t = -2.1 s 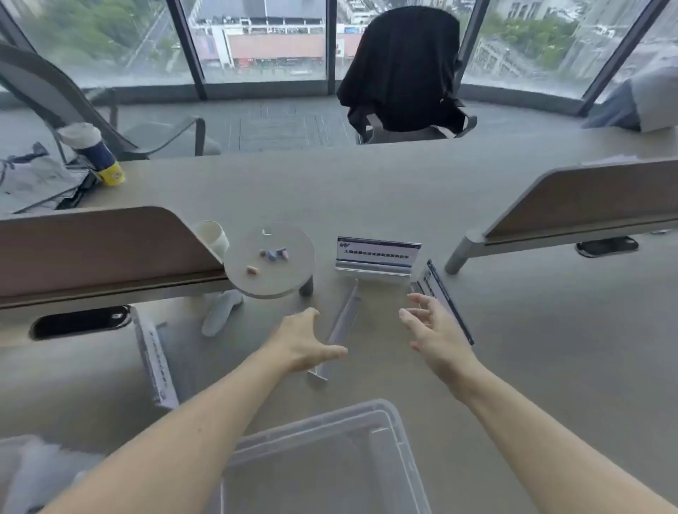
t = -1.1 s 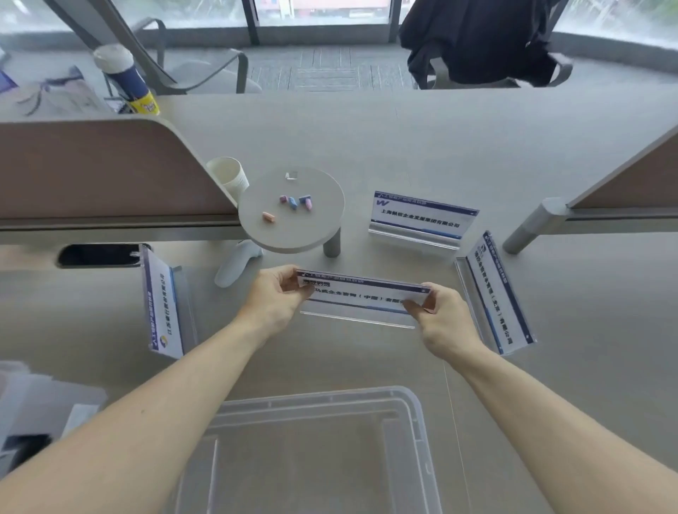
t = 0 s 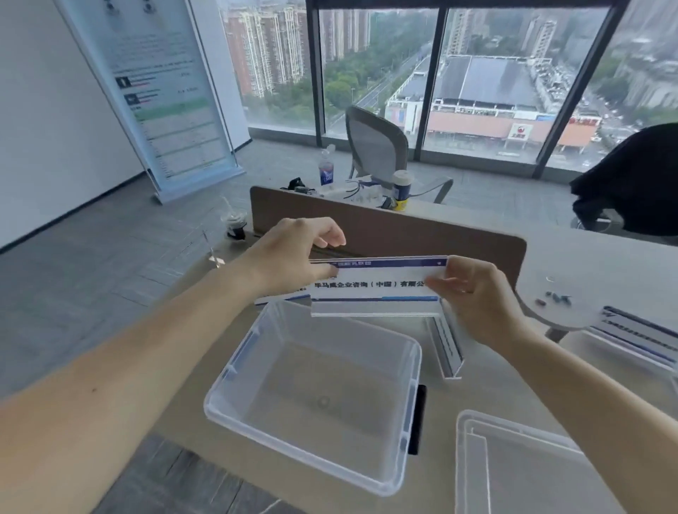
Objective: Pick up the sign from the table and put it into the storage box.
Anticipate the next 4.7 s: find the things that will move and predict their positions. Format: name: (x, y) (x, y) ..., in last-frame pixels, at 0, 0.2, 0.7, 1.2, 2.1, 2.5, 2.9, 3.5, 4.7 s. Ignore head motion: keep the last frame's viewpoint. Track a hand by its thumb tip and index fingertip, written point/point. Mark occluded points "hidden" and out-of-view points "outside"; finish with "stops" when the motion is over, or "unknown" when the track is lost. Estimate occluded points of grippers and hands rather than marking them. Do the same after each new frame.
acrylic name sign with dark rectangular logo: (377, 285) (318, 291) (259, 353) (275, 353) (272, 345) (273, 343) (270, 365) stops
left hand: (341, 273)/(345, 253) (304, 283)/(305, 283) (252, 347)/(245, 350) (252, 377)/(262, 370) (253, 365)/(259, 357) (255, 368)/(258, 357) (296, 268)/(292, 285) (600, 295)/(597, 315) outside
right hand: (421, 278)/(450, 294) (357, 266)/(366, 275) (273, 361)/(284, 358) (273, 386)/(269, 385) (264, 373)/(261, 375) (263, 372)/(263, 379) (317, 326)/(318, 333) outside/(660, 405) outside

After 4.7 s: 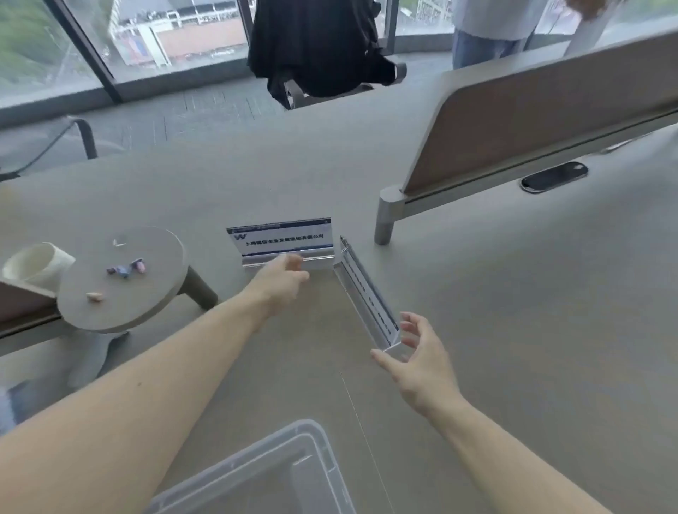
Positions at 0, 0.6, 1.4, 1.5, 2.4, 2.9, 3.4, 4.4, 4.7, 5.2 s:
acrylic name sign with Beijing company name: (368, 297) (377, 295) hidden hidden hidden hidden outside outside outside hidden
left hand: (304, 274)/(304, 261) (341, 296)/(336, 292) unknown
right hand: (371, 354)/(396, 318) (417, 294)/(413, 295) unknown

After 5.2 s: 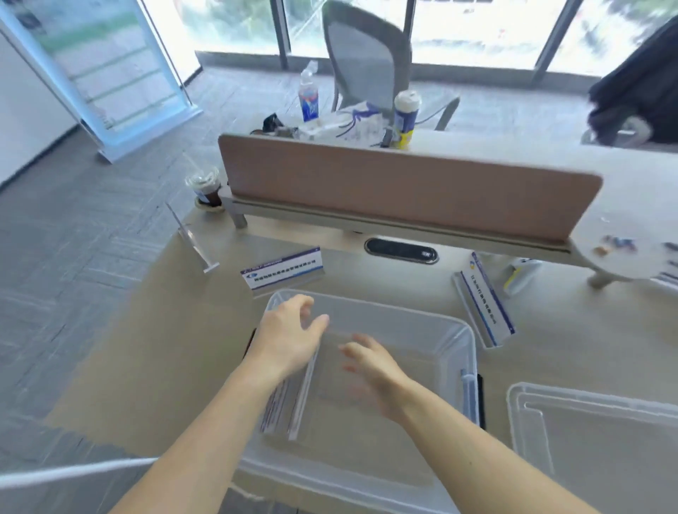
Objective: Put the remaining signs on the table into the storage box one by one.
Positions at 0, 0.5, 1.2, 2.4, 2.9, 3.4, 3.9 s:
acrylic name sign with purple W logo: (668, 267) (668, 267) (668, 267) outside outside outside outside
left hand: (325, 315)/(315, 302) (625, 368)/(601, 347) outside (653, 258)/(654, 262) outside outside outside
right hand: (334, 346)/(349, 336) outside outside outside outside outside outside

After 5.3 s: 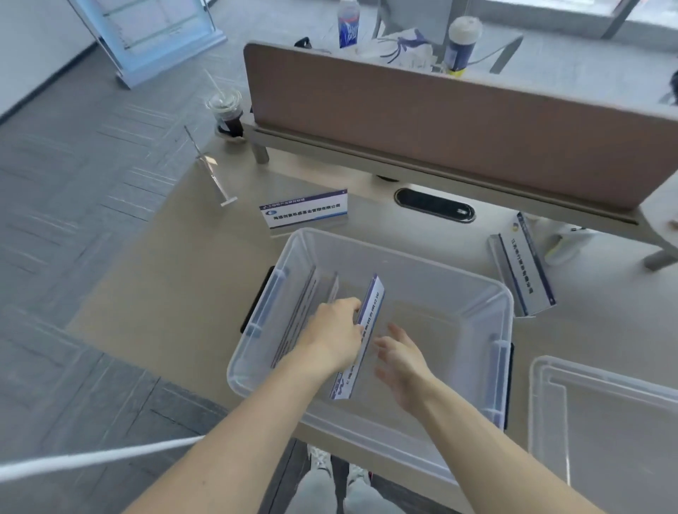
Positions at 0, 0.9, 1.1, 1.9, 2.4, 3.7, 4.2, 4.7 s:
acrylic name sign with purple W logo: (360, 337) (350, 325) (350, 326) (343, 330) stops
acrylic name sign with yellow-blue logo: (523, 266) (523, 266) (523, 266) (523, 266) (523, 266) (569, 121) (453, 205) (462, 257)
left hand: (360, 324)/(365, 321) (343, 320)/(342, 309) (343, 321)/(342, 309) (501, 132)/(489, 139) (521, 220)/(500, 219) (509, 84)/(506, 84) (389, 177)/(416, 76) (451, 227)/(468, 228)
right hand: (373, 345)/(387, 325) (353, 347)/(353, 338) (352, 345)/(349, 336) (536, 199)/(529, 199) (543, 295)/(574, 299) (643, 146)/(659, 180) (570, 230)/(573, 255) (479, 276)/(478, 269)

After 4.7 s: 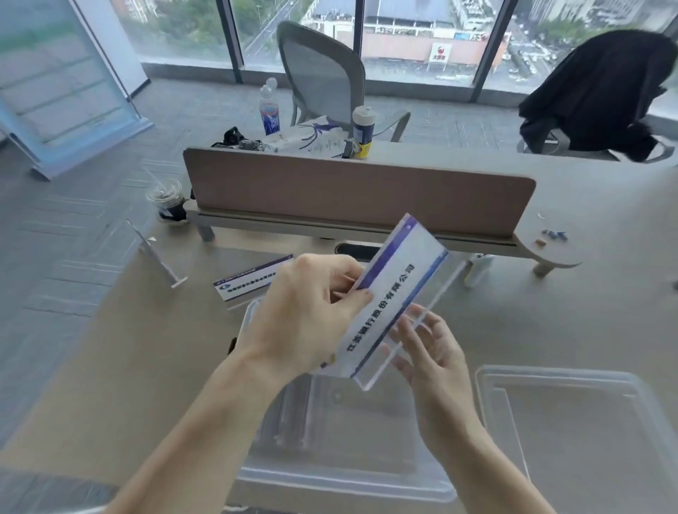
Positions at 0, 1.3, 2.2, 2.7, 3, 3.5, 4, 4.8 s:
acrylic name sign with yellow-blue logo: (386, 303) (338, 383) (336, 390) (335, 390) (339, 386) stops
acrylic name sign with blue oval logo: (252, 281) (252, 281) (252, 281) (252, 281) (252, 281) (252, 281) (262, 282) (252, 208)
left hand: (370, 286)/(382, 285) (334, 372)/(328, 385) (335, 376)/(334, 377) (338, 377)/(333, 377) (307, 295)/(302, 300) (195, 214)/(188, 215) (225, 289)/(216, 273) (205, 203)/(206, 193)
right hand: (400, 315)/(402, 308) (344, 392)/(355, 380) (335, 391)/(342, 381) (337, 393)/(346, 383) (357, 325)/(354, 315) (282, 214)/(288, 205) (282, 263)/(293, 247) (286, 195)/(285, 193)

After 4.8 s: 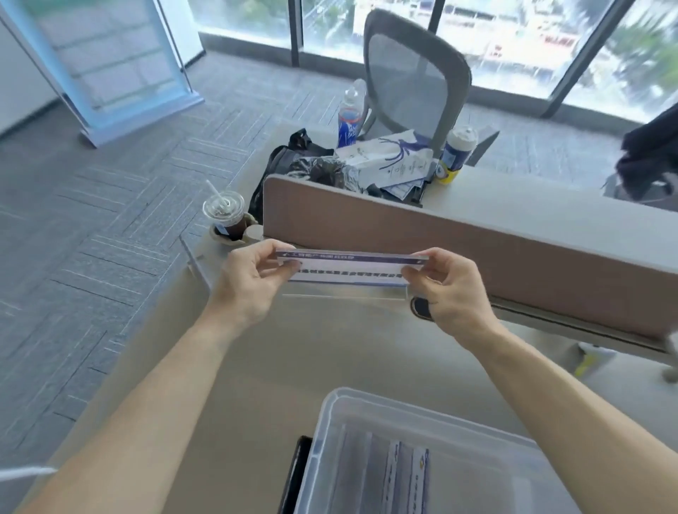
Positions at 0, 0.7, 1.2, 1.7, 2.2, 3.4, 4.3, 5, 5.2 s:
acrylic name sign with blue oval logo: (347, 271) outside outside outside outside (424, 490) (424, 490) hidden hidden
left hand: (296, 267)/(305, 262) outside outside outside outside/(452, 479) (482, 510)/(466, 482) outside (118, 242)/(131, 234) (156, 250)/(166, 234)
right hand: (404, 269)/(404, 267) outside outside outside/(489, 507) outside/(458, 503) outside/(473, 500) (272, 335)/(286, 306) (184, 289)/(216, 273) (192, 306)/(218, 289)

